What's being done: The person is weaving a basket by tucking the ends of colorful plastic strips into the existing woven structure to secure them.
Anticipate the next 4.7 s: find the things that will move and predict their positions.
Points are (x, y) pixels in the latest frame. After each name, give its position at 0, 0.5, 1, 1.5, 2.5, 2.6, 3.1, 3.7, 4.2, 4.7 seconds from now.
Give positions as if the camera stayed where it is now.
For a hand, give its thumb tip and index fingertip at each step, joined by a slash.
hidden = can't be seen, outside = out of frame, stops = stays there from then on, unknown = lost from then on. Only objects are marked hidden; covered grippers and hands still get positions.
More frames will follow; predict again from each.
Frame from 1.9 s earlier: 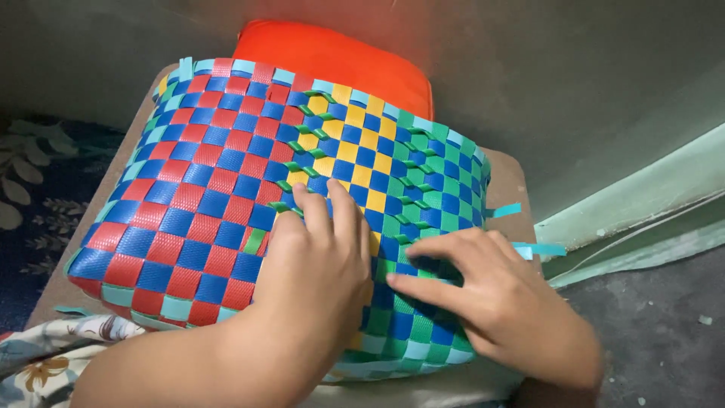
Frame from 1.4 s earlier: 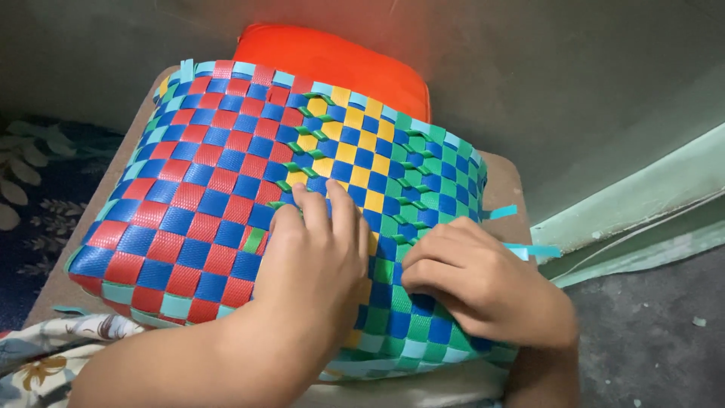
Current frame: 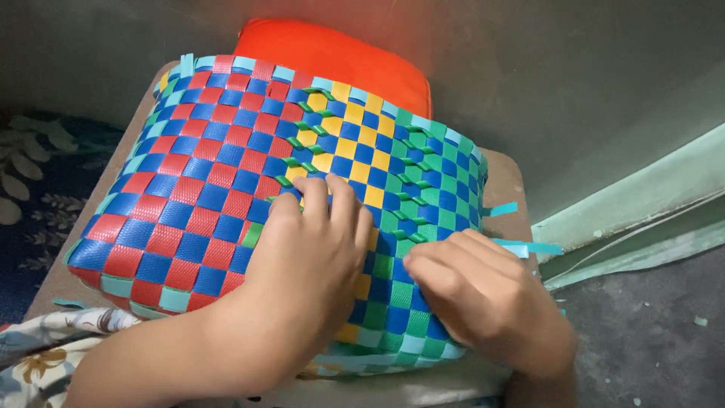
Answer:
turquoise plastic strip: (402, 270) (398, 267) (398, 268) (398, 267) (394, 268) (393, 269) (404, 275) (387, 271) (370, 259) (368, 273)
left hand: (343, 250)/(337, 201) (342, 252)/(338, 199) (341, 248)/(338, 196) (341, 250)/(335, 198) (341, 244)/(335, 197) (343, 245)/(335, 199) (337, 261)/(335, 203) (320, 236)/(289, 199) (303, 224)/(264, 237) (312, 248)/(289, 262)
right hand: (411, 282)/(411, 261) (415, 286)/(401, 273) (415, 283)/(400, 275) (414, 282)/(401, 271) (407, 275)/(406, 265) (412, 286)/(403, 276) (424, 299)/(413, 276) (413, 309)/(389, 278) (378, 266)/(359, 253) (367, 263)/(366, 258)

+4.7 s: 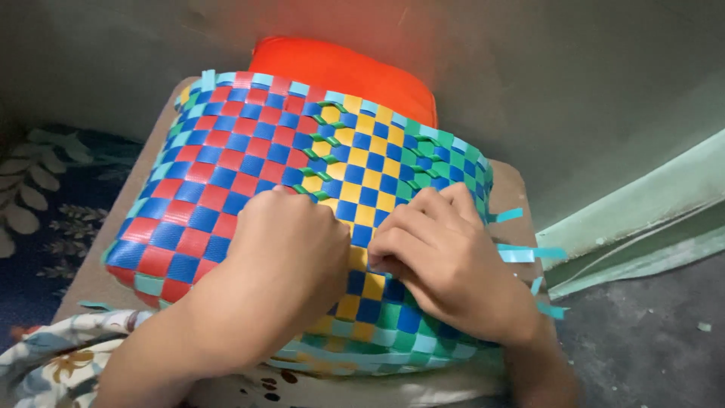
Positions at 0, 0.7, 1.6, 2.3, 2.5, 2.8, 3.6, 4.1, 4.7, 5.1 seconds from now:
turquoise plastic strip: (379, 267) (343, 250) (369, 254) (373, 256) (373, 263) (374, 258) (375, 260) (374, 257) (371, 263) (381, 249)
left hand: (324, 247)/(302, 260) (300, 222)/(278, 241) (317, 199)/(285, 214) (315, 204)/(297, 207) (317, 202)/(303, 197) (319, 204)/(304, 198) (314, 205)/(307, 192) (309, 205)/(305, 186) (309, 207)/(305, 189) (316, 221)/(313, 197)
right hand: (378, 259)/(377, 254) (365, 275)/(332, 227) (388, 274)/(376, 255) (398, 269)/(380, 258) (383, 273)/(370, 262) (372, 272)/(366, 241) (376, 270)/(389, 268) (374, 270)/(383, 252) (380, 270)/(373, 259) (358, 257)/(358, 248)

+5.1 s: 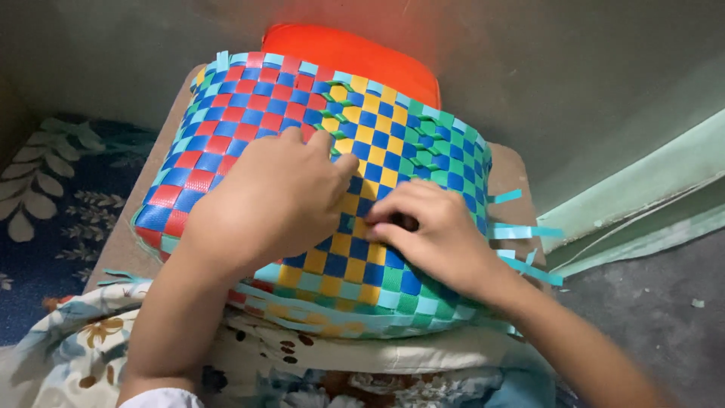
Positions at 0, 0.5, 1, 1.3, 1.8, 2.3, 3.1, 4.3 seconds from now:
multicolored woven plastic basket: (323, 194) (343, 199) (356, 201) (356, 199) (345, 197) stops
turquoise plastic strip: (394, 223) (370, 228) (401, 236) (399, 237) (361, 217) (359, 215) (354, 216) (343, 212)
left hand: (333, 197)/(329, 175) (333, 188)/(343, 170) (295, 169)/(288, 172) (333, 142)/(262, 134) (318, 138)/(275, 167) (316, 134)/(277, 158) (312, 138)/(276, 159) (310, 133)/(272, 155)
right hand: (372, 230)/(373, 222) (390, 239)/(378, 229) (372, 238)/(392, 225) (352, 226)/(374, 219) (361, 230)/(355, 203) (370, 226)/(361, 211) (375, 233)/(351, 205) (350, 221)/(338, 209)

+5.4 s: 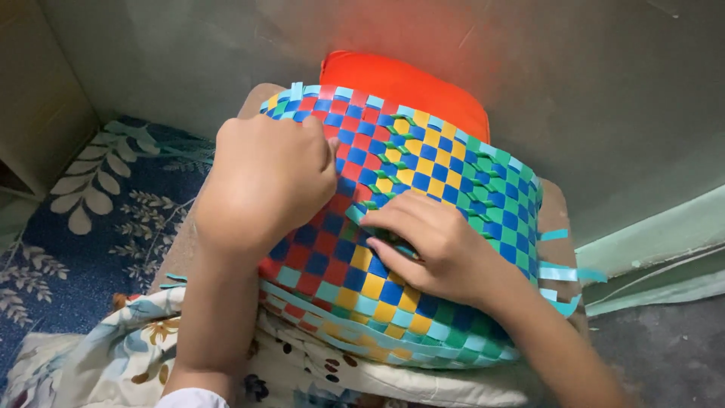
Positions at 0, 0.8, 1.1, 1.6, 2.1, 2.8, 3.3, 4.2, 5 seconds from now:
turquoise plastic strip: (374, 229) (379, 240) (355, 236) (337, 227) (347, 226) (343, 230) (323, 219) (323, 229) (348, 227)
left hand: (324, 143)/(298, 160) (322, 144)/(300, 160) (320, 147)/(299, 158) (323, 144)/(295, 158) (336, 160)/(299, 161) (322, 173)/(286, 167) (307, 156)/(288, 161) (304, 151)/(287, 160) (250, 119)/(239, 135)
right hand: (374, 243)/(366, 223) (375, 246)/(365, 229) (376, 267)/(370, 249) (346, 232)/(325, 214) (337, 208)/(336, 205) (333, 220)/(332, 217) (337, 237)/(319, 208) (344, 245)/(342, 239) (334, 242)/(325, 231)

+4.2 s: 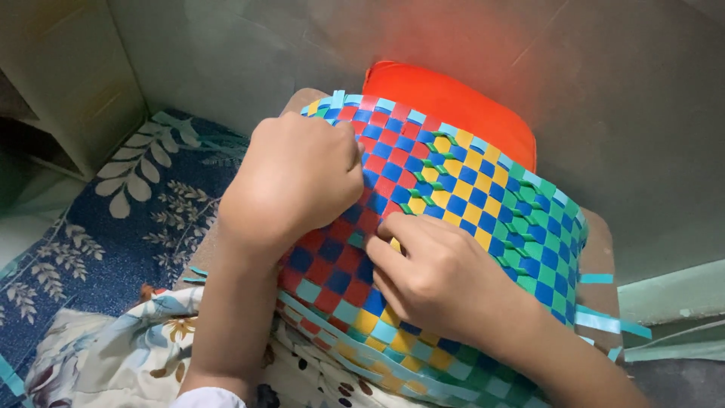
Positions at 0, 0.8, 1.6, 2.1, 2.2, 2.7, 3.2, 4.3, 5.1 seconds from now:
turquoise plastic strip: (359, 241) (385, 242) (364, 242) (346, 236) (353, 242) (386, 266) (406, 273) (350, 244) (361, 251)
left hand: (346, 159)/(327, 166) (294, 122)/(280, 136) (299, 133)/(278, 142) (294, 137)/(274, 165) (300, 133)/(277, 167) (304, 140)/(284, 171) (299, 134)/(279, 165) (306, 136)/(290, 148) (310, 131)/(296, 140)
right hand: (379, 260)/(378, 254) (369, 255)/(361, 243) (409, 280)/(358, 251) (397, 260)/(330, 210) (378, 258)/(317, 197) (278, 195)/(296, 196) (333, 238)/(333, 225) (330, 240)/(308, 209) (332, 229)/(307, 222)

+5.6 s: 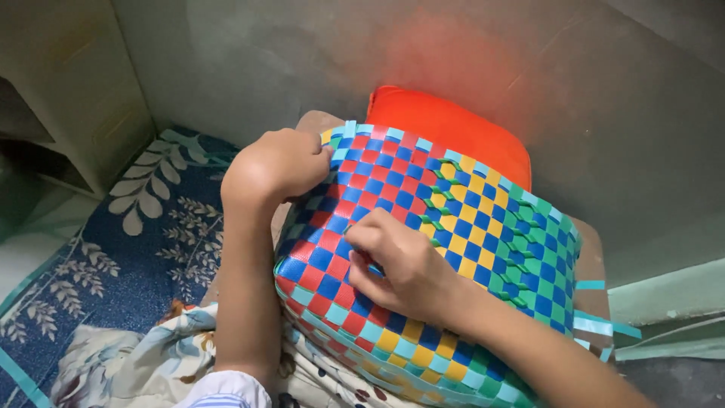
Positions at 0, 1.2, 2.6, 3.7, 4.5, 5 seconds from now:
turquoise plastic strip: (374, 267) (351, 250) (365, 260) (397, 273) (415, 279) (456, 293)
left hand: (322, 148)/(307, 161) (317, 154)/(302, 168) (332, 126)/(329, 130) (346, 120)/(340, 148) (347, 119)/(322, 132) (338, 142)/(328, 126)
right hand: (350, 253)/(342, 247) (355, 267)/(356, 263) (345, 283)/(316, 244) (347, 237)/(315, 237) (464, 340)/(451, 286) (595, 360)/(576, 324)

